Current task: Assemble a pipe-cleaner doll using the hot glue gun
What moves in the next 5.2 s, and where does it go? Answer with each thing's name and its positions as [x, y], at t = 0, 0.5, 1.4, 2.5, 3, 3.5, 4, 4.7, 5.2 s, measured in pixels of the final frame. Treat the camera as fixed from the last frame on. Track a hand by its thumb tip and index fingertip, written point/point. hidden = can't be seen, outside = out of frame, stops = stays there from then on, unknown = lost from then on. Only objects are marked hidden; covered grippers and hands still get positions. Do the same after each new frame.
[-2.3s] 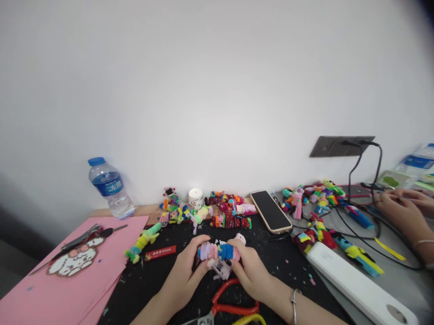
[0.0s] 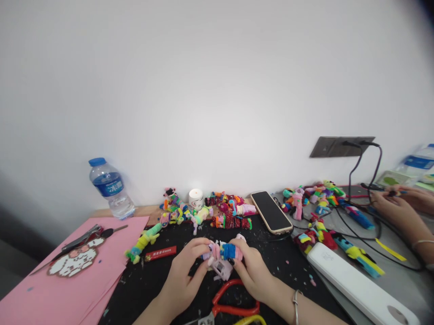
pink and blue pipe-cleaner doll: [222, 252] [223, 253] [187, 224] [182, 222] [182, 221] [186, 222] [180, 225] [184, 239] [194, 238]
pale pink hot glue gun: [222, 267] [222, 267] [219, 268] [227, 246] [229, 241] [228, 245] [221, 262] [226, 261] [226, 261]
left hand: [206, 260]/[211, 254] [206, 261]/[213, 256] [182, 230]/[178, 225] [176, 221]/[182, 226] [183, 225]/[186, 221] [184, 226]/[186, 219] [183, 227]/[183, 218] [187, 244]/[188, 231] [194, 246]/[199, 236]
right hand: [234, 259]/[226, 247] [233, 259]/[226, 248] [238, 258]/[225, 240] [241, 248]/[228, 228] [241, 246]/[231, 225] [241, 250]/[228, 229] [245, 259]/[224, 241] [250, 231]/[242, 228] [244, 212]/[236, 206]

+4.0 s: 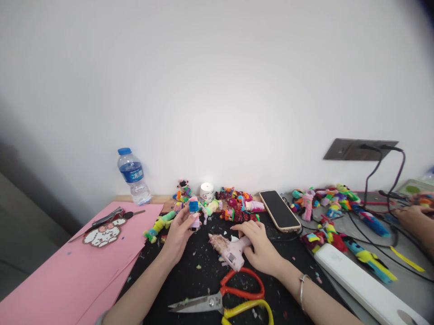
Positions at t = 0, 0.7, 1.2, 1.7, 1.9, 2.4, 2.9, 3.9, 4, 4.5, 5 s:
pink and blue pipe-cleaner doll: [194, 212] [196, 225] [205, 226] [206, 224] [206, 224] [205, 225] [191, 218] [183, 216] stops
pale pink hot glue gun: [230, 250] [234, 251] [234, 251] [234, 251] [234, 251] [234, 251] [234, 251] [246, 247] [246, 246] stops
dark red multicolored pipe-cleaner doll: [229, 194] [229, 194] [229, 194] [227, 189] [243, 178] [243, 189] [246, 189] [240, 172] stops
left hand: [197, 214]/[196, 207] [199, 230]/[201, 219] [205, 233]/[210, 224] [206, 233]/[210, 224] [207, 232]/[210, 224] [207, 232]/[210, 223] [196, 222]/[196, 216] [189, 218]/[187, 213] [189, 218]/[187, 213] stops
right hand: [253, 250]/[233, 231] [259, 225]/[250, 221] [253, 207]/[246, 200] [233, 192]/[225, 185] [245, 183]/[239, 175] [254, 193]/[242, 187] [257, 194]/[245, 185] [273, 237]/[256, 240] [274, 234]/[256, 236] [245, 200]/[239, 200] [246, 192]/[240, 194]

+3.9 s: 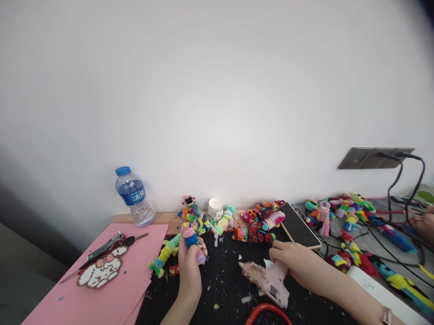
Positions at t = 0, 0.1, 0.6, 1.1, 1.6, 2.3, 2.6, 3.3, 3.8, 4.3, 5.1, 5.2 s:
pink and blue pipe-cleaner doll: [194, 245] [194, 244] [195, 244] [197, 244] [199, 245] [198, 245] [198, 246] [198, 245] [199, 244] [209, 246] [221, 246] [223, 248]
pale pink hot glue gun: [269, 280] [269, 280] [268, 280] [268, 280] [268, 280] [268, 280] [268, 280] [268, 280] [268, 280] [267, 281] [278, 257] [278, 259]
left hand: [201, 246]/[198, 241] [201, 245]/[198, 240] [200, 245]/[199, 239] [202, 246]/[200, 236] [204, 246]/[202, 236] [204, 246]/[202, 237] [204, 245]/[203, 237] [205, 246]/[203, 238] [205, 247]/[203, 239] [210, 242]/[213, 236] [224, 243]/[224, 232] [226, 244]/[226, 233]
right hand: [296, 264]/[277, 268] [298, 261]/[278, 264] [258, 216]/[250, 216] [260, 209]/[252, 210] [247, 214]/[247, 212] unknown

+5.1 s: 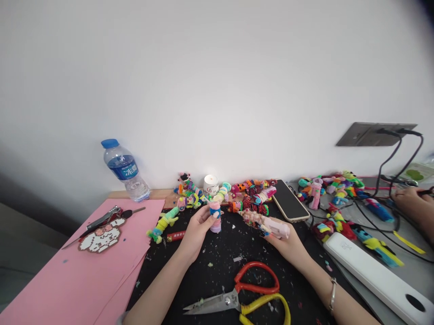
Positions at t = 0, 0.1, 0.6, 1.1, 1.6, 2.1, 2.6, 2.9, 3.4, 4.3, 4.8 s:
pink and blue pipe-cleaner doll: [215, 216] [217, 218] [226, 227] [227, 228] [226, 227] [224, 224] [215, 218] [212, 215] [200, 209] [206, 211] [211, 214]
pale pink hot glue gun: [269, 225] [268, 226] [261, 233] [259, 235] [259, 233] [259, 232] [261, 239] stops
red and yellow handled scissors: [242, 296] [242, 296] [242, 296] [242, 296] [242, 296] [242, 296] [242, 296] [242, 296] [242, 310] [252, 194] [257, 197]
left hand: [218, 213]/[218, 204] [220, 214]/[220, 205] [224, 219]/[227, 211] [227, 221]/[229, 214] [226, 220]/[228, 211] [223, 217]/[225, 209] [213, 209]/[214, 206] [209, 208]/[210, 206] [194, 206]/[202, 202] [201, 206]/[206, 206] [208, 207]/[209, 207]
right hand: [263, 233]/[263, 232] [263, 234]/[260, 229] [258, 241]/[258, 240] [256, 243]/[257, 244] [258, 241]/[257, 239] [261, 238]/[265, 242] [286, 247]/[262, 234] [292, 252]/[268, 228] [287, 322]/[266, 310] [269, 194]/[265, 193] [290, 249]/[271, 237]

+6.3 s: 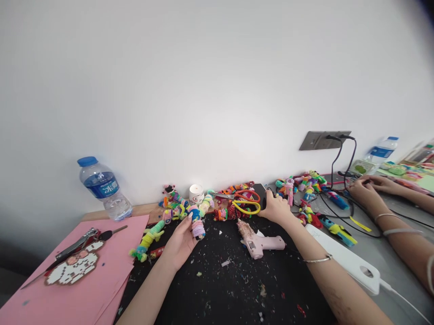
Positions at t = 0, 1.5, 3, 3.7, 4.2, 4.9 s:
pink and blue pipe-cleaner doll: [197, 222] [196, 222] [214, 237] [218, 243] [220, 245] [219, 241]
left hand: [193, 217]/[195, 215] [193, 216]/[194, 217] [212, 229]/[215, 221] [217, 236]/[221, 226] [218, 237]/[222, 226] [217, 233]/[220, 220]
right hand: [257, 212]/[266, 194] [283, 238]/[268, 235] [232, 246]/[226, 249] [230, 246]/[229, 250] [229, 245]/[228, 250] [228, 242]/[231, 242]

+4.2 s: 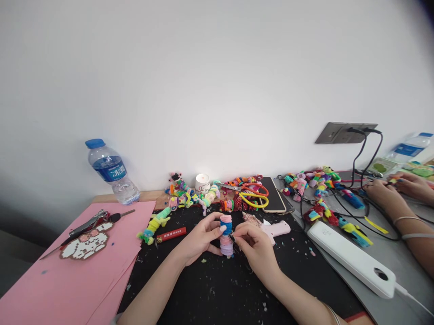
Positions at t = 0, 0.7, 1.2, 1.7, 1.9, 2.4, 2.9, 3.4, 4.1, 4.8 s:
pink and blue pipe-cleaner doll: [227, 235] [225, 231] [226, 232] [227, 232] [227, 232] [228, 233] [227, 234] [227, 234] [223, 226] [213, 215]
left hand: [226, 227]/[229, 217] [224, 223]/[227, 210] [224, 223]/[226, 211] [229, 233]/[229, 212] [228, 232]/[228, 211] [228, 234]/[229, 212] [228, 236]/[229, 213] [229, 237]/[230, 214] [223, 226]/[223, 207] [213, 214]/[207, 199]
right hand: [236, 236]/[235, 240] [234, 233]/[237, 233] [236, 232]/[238, 234] [235, 233]/[237, 235] [236, 234]/[237, 234] [236, 234]/[236, 233] [236, 235]/[236, 235] [235, 235]/[236, 235] [240, 236]/[237, 234] [251, 225]/[244, 215]

